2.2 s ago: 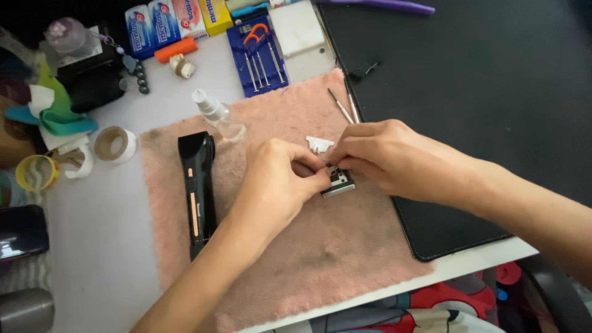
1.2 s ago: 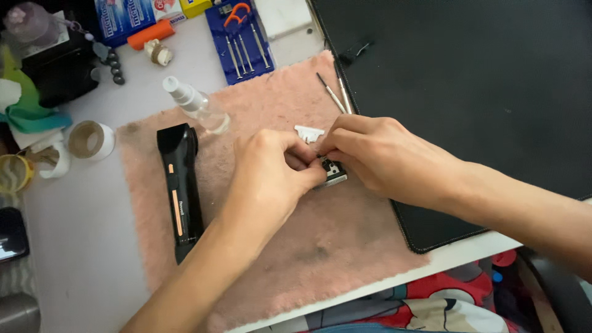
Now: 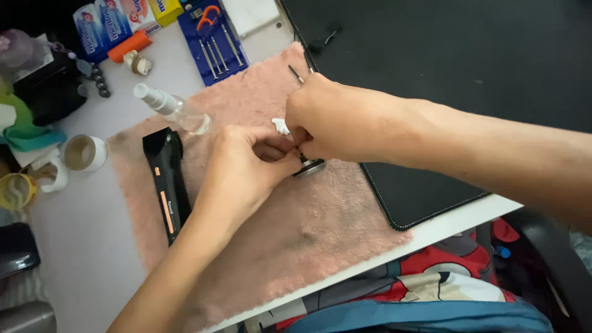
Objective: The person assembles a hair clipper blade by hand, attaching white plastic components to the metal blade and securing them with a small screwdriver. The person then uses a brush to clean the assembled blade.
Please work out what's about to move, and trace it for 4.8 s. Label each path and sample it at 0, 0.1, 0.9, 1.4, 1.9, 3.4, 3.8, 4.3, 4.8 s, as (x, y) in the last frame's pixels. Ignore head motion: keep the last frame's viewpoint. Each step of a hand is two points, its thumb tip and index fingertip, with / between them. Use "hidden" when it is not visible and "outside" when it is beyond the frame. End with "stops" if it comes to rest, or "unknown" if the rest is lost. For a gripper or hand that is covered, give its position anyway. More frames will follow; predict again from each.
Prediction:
black and metal clipper blade assembly: (309, 166) (309, 164) (306, 161) (303, 164) (309, 162) (303, 165) (303, 164) (298, 167) (292, 167)
left hand: (307, 155)/(297, 150) (306, 157)/(297, 151) (298, 154)/(293, 147) (289, 159)/(293, 156) (294, 165)/(295, 158) (283, 177)/(296, 158) (302, 186)/(290, 159) (300, 186)/(286, 158) (295, 187)/(282, 168)
right hand: (307, 143)/(313, 146) (305, 144)/(310, 145) (301, 145)/(307, 142) (315, 145)/(323, 148) (315, 140)/(328, 147) (312, 143)/(311, 147) (307, 143)/(311, 148) (309, 141)/(325, 150) (302, 151)/(319, 151)

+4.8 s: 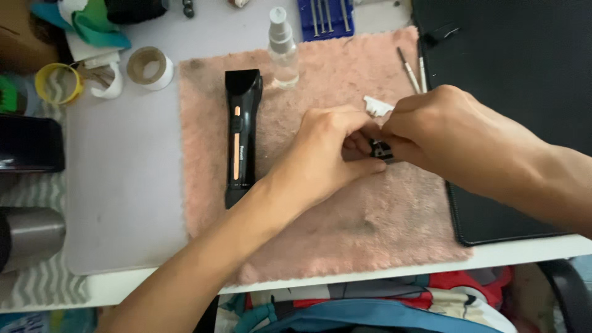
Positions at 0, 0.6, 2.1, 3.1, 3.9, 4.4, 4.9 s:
black and metal clipper blade assembly: (381, 150) (389, 151) (392, 142) (400, 121) (360, 96) (364, 104) (366, 108)
small silver screwdriver: (410, 72) (410, 72) (410, 72) (410, 72) (410, 72) (410, 72) (407, 55)
left hand: (384, 171)/(382, 147) (382, 168)/(397, 139) (389, 161)/(385, 148) (393, 132)/(396, 110) (353, 109)/(344, 104) (363, 111)/(357, 108) (363, 112)/(353, 101)
right hand: (393, 138)/(409, 143) (397, 138)/(384, 138) (400, 151)/(396, 132) (413, 99)/(392, 92) (406, 71)/(400, 63) (426, 77)/(434, 80) (416, 71)/(414, 80)

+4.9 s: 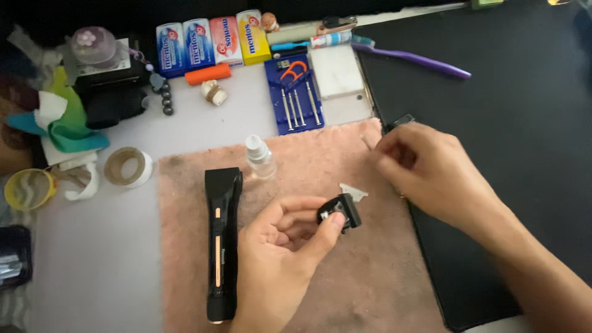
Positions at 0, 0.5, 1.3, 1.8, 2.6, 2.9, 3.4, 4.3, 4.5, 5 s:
black and metal clipper blade assembly: (339, 213) (359, 243) (362, 255) (362, 257) (359, 251) (358, 239) stops
small silver screwdriver: (372, 148) (409, 164) (368, 203) (359, 211) (387, 206) (412, 213) (402, 213) (398, 196) (391, 199) (398, 202)
left hand: (338, 218)/(327, 205) (358, 245)/(355, 228) (362, 258)/(361, 245) (365, 257)/(364, 248) (363, 255)/(358, 241) (357, 244)/(348, 234) (356, 243)/(347, 233) (359, 249)/(352, 240) (361, 250)/(354, 240) (358, 244)/(349, 232)
right hand: (382, 164)/(382, 170) (425, 162)/(411, 155) (361, 206)/(361, 215) (351, 224)/(360, 228) (368, 220)/(364, 222) (405, 212)/(398, 213) (389, 215)/(383, 218) (388, 197)/(386, 208) (380, 204)/(375, 208) (384, 206)/(383, 210)

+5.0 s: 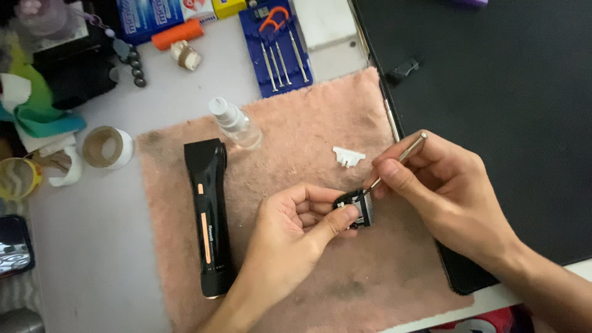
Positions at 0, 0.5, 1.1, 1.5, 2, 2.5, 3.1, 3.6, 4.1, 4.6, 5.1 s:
black and metal clipper blade assembly: (354, 209) (345, 189) (334, 168) (329, 166) (333, 166) (336, 167) (336, 171) (321, 184) (328, 201) stops
white plastic blade guide: (349, 156) (349, 156) (349, 156) (349, 156) (349, 156) (349, 156) (349, 156) (349, 156) (342, 155) (331, 198) (333, 199)
small silver screwdriver: (398, 162) (428, 146) (387, 123) (372, 126) stops
left hand: (355, 211)/(347, 199) (338, 194)/(338, 171) (328, 193)/(321, 163) (328, 193)/(318, 165) (333, 194)/(324, 164) (329, 191)/(326, 162) (327, 192)/(329, 165) (337, 202)/(321, 166) (353, 226)/(321, 195) (342, 220)/(316, 193) (342, 223)/(326, 191)
right hand: (382, 168)/(381, 173) (419, 141)/(398, 141) (377, 135)/(375, 128) (368, 118)/(367, 111) (346, 191)/(339, 144) (337, 186)/(337, 151) (337, 190)/(335, 155) (359, 209)/(346, 165) (342, 167)/(341, 154) (344, 213)/(340, 205) (340, 219)/(338, 210)

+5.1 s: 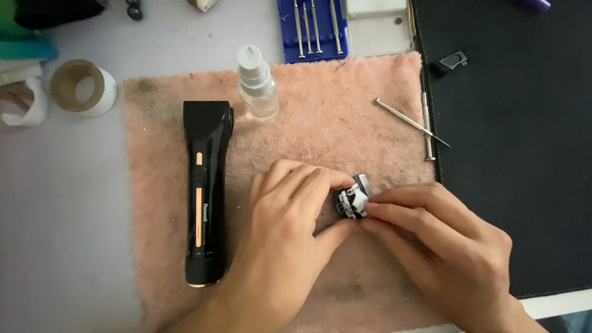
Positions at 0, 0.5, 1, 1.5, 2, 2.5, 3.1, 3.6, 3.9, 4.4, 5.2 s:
black and metal clipper blade assembly: (352, 198) (368, 196) (370, 197) (384, 194) (403, 204) (394, 212) (389, 210) (393, 211) (376, 209) (390, 208) (398, 202)
white plastic blade guide: (358, 198) (368, 203) (379, 201) (385, 205) (385, 205) (385, 205) (374, 206) (376, 210) (365, 209) (375, 210) (380, 209)
small silver screwdriver: (413, 122) (413, 122) (413, 122) (413, 122) (421, 122) (446, 90) (452, 183) (443, 218) (414, 243) (428, 212) (420, 198)
left hand: (359, 225)/(350, 187) (353, 222)/(364, 184) (354, 216)/(366, 187) (351, 183)/(367, 182) (360, 189)/(371, 181) (430, 280)/(378, 183) (376, 225)/(411, 170) (389, 208)/(392, 191) (377, 191)/(378, 188) (392, 237)/(383, 211) (393, 223)/(393, 201)
right hand: (365, 222)/(364, 211) (360, 234)/(375, 207) (388, 218)/(385, 206) (443, 188)/(440, 178) (447, 116)/(444, 110) (428, 136)/(441, 139) (464, 208)/(452, 186) (434, 230)/(427, 212) (414, 242)/(404, 226) (435, 221)/(426, 211) (426, 200)/(425, 192)

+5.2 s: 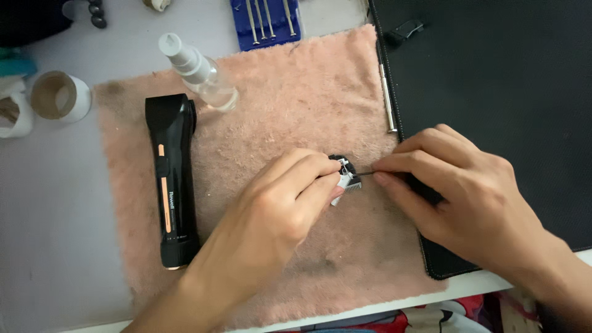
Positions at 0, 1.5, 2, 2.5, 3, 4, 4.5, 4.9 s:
small silver screwdriver: (379, 171) (386, 161) (388, 163) (391, 168) (379, 176) (431, 133) stops
left hand: (341, 196)/(341, 174) (334, 186)/(330, 198) (340, 187)/(334, 193) (327, 180)/(323, 206) (323, 180)/(320, 214) (341, 196)/(338, 199) (322, 200)/(353, 147) (312, 191)/(366, 137)
right hand: (379, 172)/(378, 164) (365, 169)/(368, 174) (365, 170)/(368, 175) (368, 174)/(371, 174) (366, 176)/(368, 174) (397, 165)/(397, 164) (358, 206)/(361, 160) (368, 216)/(374, 171)

